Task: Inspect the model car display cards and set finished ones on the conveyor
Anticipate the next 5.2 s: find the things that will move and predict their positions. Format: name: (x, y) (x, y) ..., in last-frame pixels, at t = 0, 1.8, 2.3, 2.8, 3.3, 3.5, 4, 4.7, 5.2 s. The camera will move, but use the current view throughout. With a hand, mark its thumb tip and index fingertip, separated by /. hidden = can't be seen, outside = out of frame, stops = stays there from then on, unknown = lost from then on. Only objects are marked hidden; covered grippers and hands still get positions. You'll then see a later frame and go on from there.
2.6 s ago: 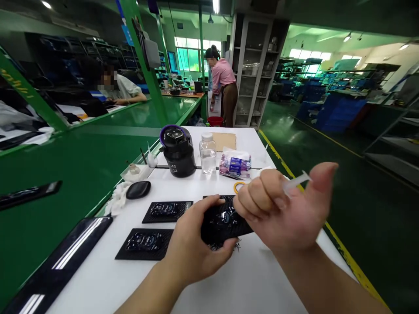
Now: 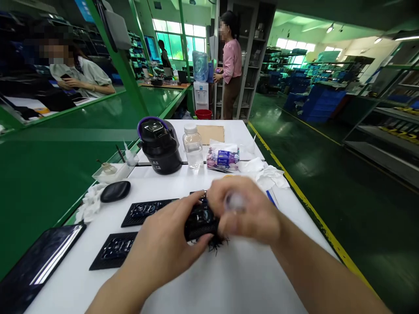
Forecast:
black model car display card: (202, 222) (127, 252) stops
clear glue syringe: (232, 202) hidden hidden hidden (330, 224) (330, 228) (323, 227) (317, 228) (315, 228)
right hand: (215, 222)/(231, 220) (254, 182)/(261, 199) (257, 171)/(261, 187) (297, 173)/(289, 192) (410, 197)/(340, 244) (395, 197)/(343, 251) (373, 200)/(333, 251) (359, 204)/(326, 248) (357, 205)/(325, 249)

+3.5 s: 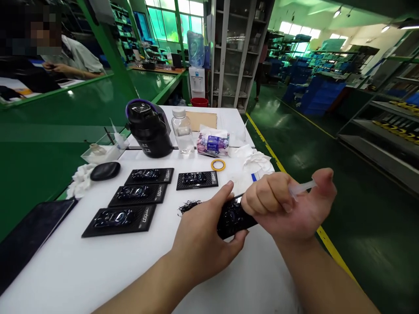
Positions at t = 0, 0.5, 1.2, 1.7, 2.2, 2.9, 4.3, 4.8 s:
black model car display card: (234, 216) (236, 215) (235, 214) (234, 214) (228, 213) (228, 258) (204, 254) (204, 254)
clear glue syringe: (288, 192) (282, 191) (277, 192) (276, 193) (253, 208) (242, 169) (245, 173) (245, 173)
left hand: (237, 226)/(233, 182) (238, 226)/(231, 179) (239, 225)/(230, 178) (239, 225)/(232, 182) (235, 221)/(228, 182) (223, 276)/(248, 238) (175, 209)/(179, 216) (177, 203)/(181, 208)
right hand: (334, 159)/(294, 208) (317, 162)/(287, 209) (306, 166)/(282, 208) (304, 167)/(282, 208) (264, 212)/(252, 224) (234, 160)/(238, 171) (211, 208)/(208, 213) (209, 208)/(207, 212)

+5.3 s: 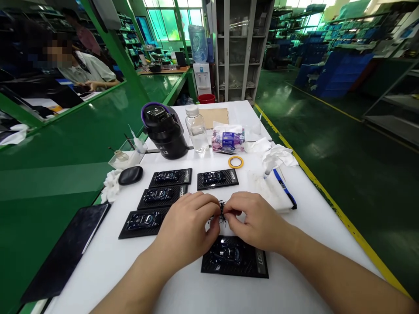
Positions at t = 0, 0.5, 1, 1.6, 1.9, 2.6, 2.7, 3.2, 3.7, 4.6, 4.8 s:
black model car display card: (234, 256) (234, 256) (234, 256) (234, 256) (234, 256) (234, 256) (234, 256) (233, 257) (167, 299) (149, 303) (147, 303)
tiny black plastic part: (221, 209) (223, 210) (224, 207) (224, 211) (226, 205) (227, 208) (227, 208) (186, 202) (170, 241) (142, 305) hidden
left hand: (215, 214)/(220, 217) (214, 216)/(220, 214) (220, 208)/(219, 217) (225, 208)/(223, 221) (220, 205)/(223, 208) (222, 207)/(225, 214) (222, 208)/(225, 215) (181, 205)/(185, 204) unknown
right hand: (230, 216)/(226, 221) (230, 214)/(228, 222) (229, 212)/(230, 219) (231, 217)/(232, 225) (230, 207)/(231, 211) (231, 211)/(231, 212) (230, 211)/(231, 212) (251, 268)/(237, 234) outside/(182, 295) outside/(149, 307) outside/(150, 305)

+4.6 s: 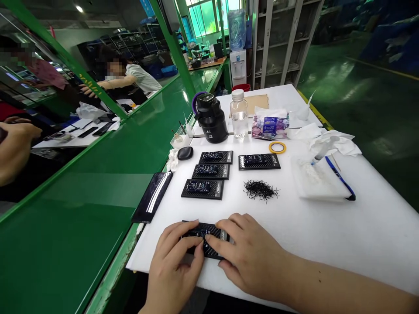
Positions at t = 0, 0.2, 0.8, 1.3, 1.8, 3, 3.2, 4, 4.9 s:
black model car display card: (204, 240) (203, 239) (201, 239) (202, 239) (202, 239) (203, 239) (203, 238) (200, 241) (95, 237)
left hand: (196, 242)/(201, 244) (196, 238)/(196, 232) (198, 232)/(189, 219) (197, 232)/(190, 219) (197, 233)/(191, 219) (198, 232)/(194, 214) (197, 233)/(193, 213) (191, 258)/(194, 212) (91, 239)/(113, 211)
right hand: (219, 264)/(206, 240) (221, 262)/(207, 239) (220, 265)/(207, 239) (224, 263)/(207, 239) (228, 265)/(204, 240) (229, 264)/(208, 243) (229, 263)/(207, 242) (234, 261)/(210, 243) (247, 217)/(239, 204)

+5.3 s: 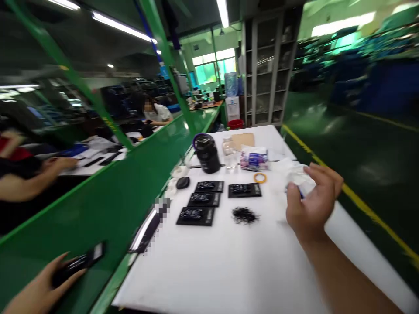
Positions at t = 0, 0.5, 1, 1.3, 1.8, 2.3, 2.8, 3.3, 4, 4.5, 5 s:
black model car display card: (171, 213) (212, 201) (270, 212) (270, 215) (269, 214) (268, 213) (267, 212) (266, 220) (261, 242) (256, 242) (239, 241)
clear glue syringe: (295, 187) (303, 174) (316, 193) (316, 196) (309, 197) (308, 198) (308, 199) (307, 183) (287, 182) stops
right hand: (288, 187)/(298, 171) (298, 169)/(295, 163) (354, 172)/(318, 207) (335, 174)/(318, 208) (321, 179)/(310, 209) (322, 177)/(310, 209) (322, 177)/(309, 209) (297, 179)/(297, 194) (289, 174)/(300, 167) (274, 258)/(257, 238) (249, 252)/(242, 236)

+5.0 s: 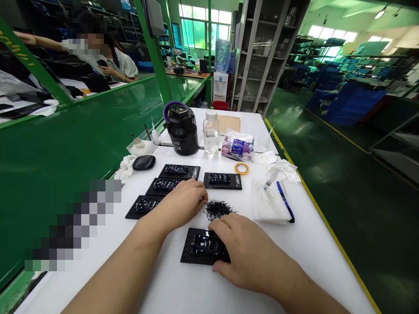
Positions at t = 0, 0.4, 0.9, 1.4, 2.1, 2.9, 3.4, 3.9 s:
black model car display card: (208, 247) (203, 258) (208, 256) (208, 256) (208, 256) (208, 256) (208, 256) (180, 267)
tiny black plastic part: hidden hidden (218, 197) (227, 206) (230, 204) (234, 201) (196, 238) (151, 283)
left hand: (205, 199)/(206, 205) (208, 198)/(206, 205) (216, 194)/(215, 200) (224, 204)/(222, 212) (231, 200)/(227, 210) (228, 200)/(232, 203) unknown
right hand: (218, 262)/(213, 242) (211, 282)/(202, 247) (223, 223)/(226, 223) (232, 211)/(229, 216) (236, 206)/(233, 212) (235, 203)/(236, 209) (228, 231)/(222, 206) (205, 291)/(194, 248)

